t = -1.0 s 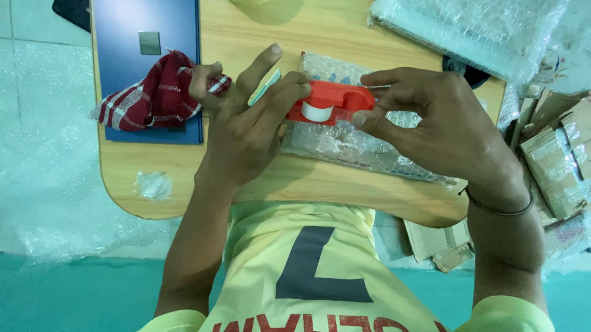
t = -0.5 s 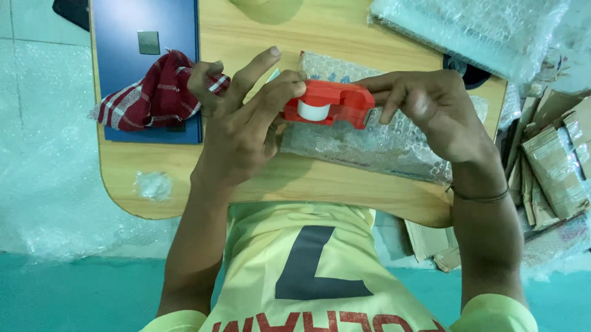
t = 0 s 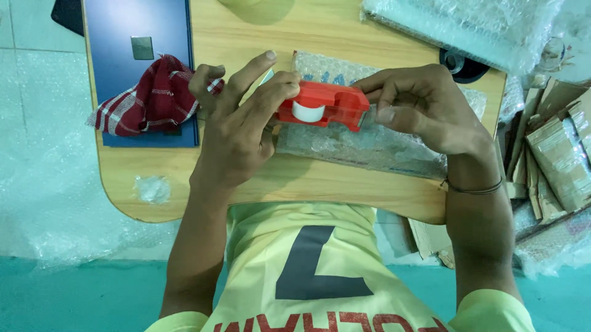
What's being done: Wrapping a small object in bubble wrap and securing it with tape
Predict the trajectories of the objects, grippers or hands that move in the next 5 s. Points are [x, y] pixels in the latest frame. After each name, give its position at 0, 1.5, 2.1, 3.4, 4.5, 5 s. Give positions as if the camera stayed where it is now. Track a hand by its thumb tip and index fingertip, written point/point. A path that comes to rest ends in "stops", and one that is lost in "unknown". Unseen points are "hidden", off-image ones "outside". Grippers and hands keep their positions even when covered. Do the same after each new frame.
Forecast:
red tape dispenser: [320, 104] [288, 80] [242, 49] [250, 47] stops
small strip of clear tape: [371, 115] [363, 113] [378, 120] [420, 161] hidden hidden
left hand: [276, 102]/[298, 87] [272, 92]/[257, 67] [245, 86]/[207, 37] [425, 162]/[424, 162] [368, 184]/[373, 180] [382, 216]/[389, 205]
right hand: [383, 125]/[390, 126] [388, 119]/[395, 119] [384, 138]/[381, 119] [416, 180]/[418, 165] [402, 178]/[409, 158] [400, 162]/[412, 152]

